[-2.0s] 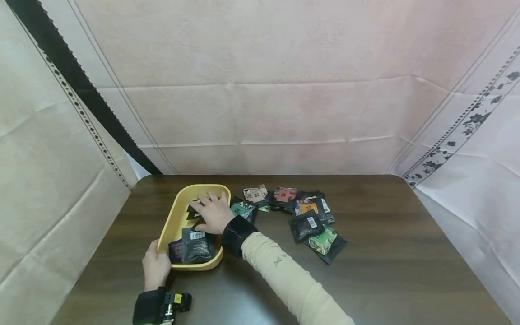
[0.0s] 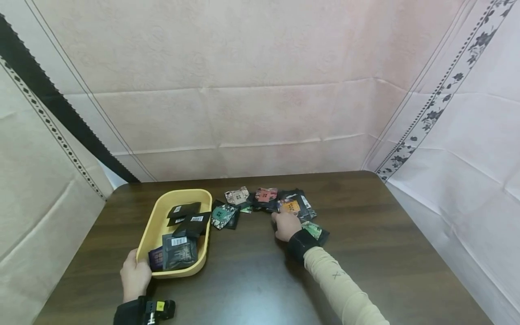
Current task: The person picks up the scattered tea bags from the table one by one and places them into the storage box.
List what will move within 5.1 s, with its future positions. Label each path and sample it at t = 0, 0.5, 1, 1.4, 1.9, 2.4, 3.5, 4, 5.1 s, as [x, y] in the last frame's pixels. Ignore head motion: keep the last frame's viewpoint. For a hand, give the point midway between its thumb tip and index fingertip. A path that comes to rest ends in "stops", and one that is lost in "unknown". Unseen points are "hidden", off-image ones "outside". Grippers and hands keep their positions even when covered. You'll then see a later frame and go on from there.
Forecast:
black tea bag with barcode: [276, 226] [270, 220] [243, 213] [212, 211] [173, 220] stops
green label tea bag: [314, 232] [314, 232] [314, 232] [314, 232] [314, 232] [314, 232] [314, 232] [314, 232] [299, 224]
right hand: [275, 229] [267, 223] [240, 213] [211, 212] [171, 221] [160, 224] [222, 212] [282, 224] [283, 222]

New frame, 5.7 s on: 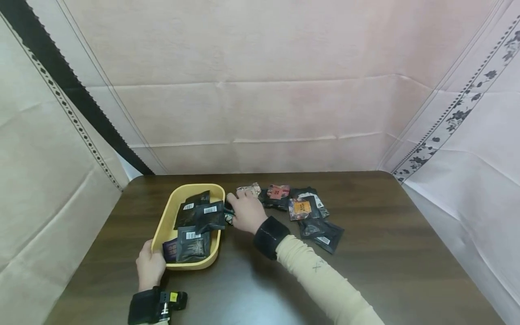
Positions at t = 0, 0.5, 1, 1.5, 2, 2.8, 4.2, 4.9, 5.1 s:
green label tea bag: [230, 217] [191, 214] [187, 219] stops
orange label tea bag: [302, 209] [302, 209] [302, 209] [302, 209] [302, 209] [299, 209] [199, 216] [172, 239] [172, 239]
right hand: [231, 208] [189, 216] [188, 218] [232, 220] [287, 214] [296, 210] [202, 216] [187, 226] [205, 221]

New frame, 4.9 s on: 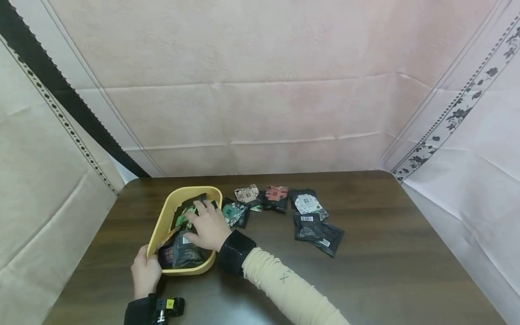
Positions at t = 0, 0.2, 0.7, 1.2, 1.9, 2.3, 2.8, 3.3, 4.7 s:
black tea bag with barcode: [308, 227] [308, 227] [308, 227] [308, 227] [304, 219] [293, 203] [240, 196] [192, 200] [182, 213]
right hand: [184, 224] [202, 219] [269, 214] [295, 222] [300, 219] [287, 212] [240, 202] [194, 205] [261, 203]

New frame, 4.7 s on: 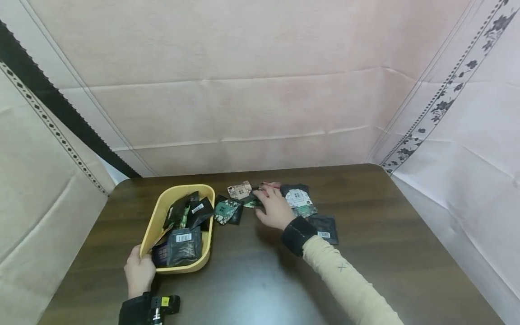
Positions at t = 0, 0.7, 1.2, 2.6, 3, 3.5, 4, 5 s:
black tea bag with barcode: [324, 230] [324, 230] [315, 230] [216, 198] [184, 202] [192, 217] stops
right hand: [253, 200] [309, 224] [312, 231] [218, 204] [179, 205] [181, 190] [233, 187] [284, 193]

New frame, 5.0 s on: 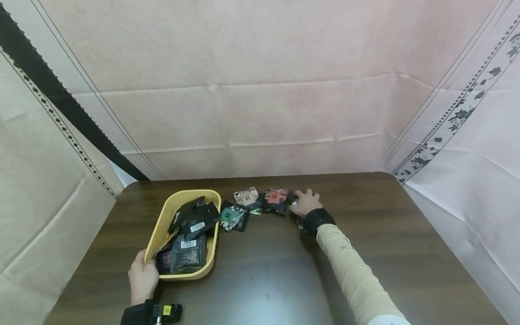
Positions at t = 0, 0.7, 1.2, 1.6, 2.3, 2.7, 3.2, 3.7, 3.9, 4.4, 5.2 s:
white label tea bag: [295, 200] [298, 196] [237, 196] [188, 207] [193, 212] stops
teal label tea bag: [300, 223] [300, 223] [300, 223] [300, 223] [300, 223] [300, 223] [300, 222] [300, 222] [299, 221] [291, 214] [203, 200]
right hand: [290, 200] [296, 198] [238, 196] [191, 208] [198, 204] [240, 202] [288, 218] [297, 223] [300, 224] [291, 217] [200, 202]

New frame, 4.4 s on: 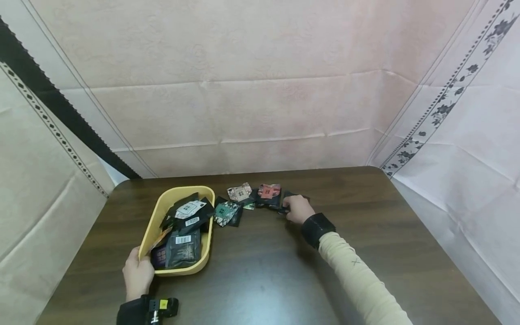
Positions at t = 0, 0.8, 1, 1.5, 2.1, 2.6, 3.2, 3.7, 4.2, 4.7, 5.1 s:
teal label tea bag: [284, 209] [197, 197] [180, 201] [175, 210] [175, 210] [175, 210] [175, 210] [175, 210] [175, 210] hidden hidden
black tea bag with barcode: [296, 197] [296, 197] [296, 197] [296, 197] [296, 197] [296, 197] [285, 202] [285, 199] [225, 195] [176, 211] [171, 213]
right hand: [284, 212] [194, 198] [179, 202] [179, 203] [239, 195] [280, 199] [282, 206] [282, 205] [223, 200] [167, 211] [184, 205]

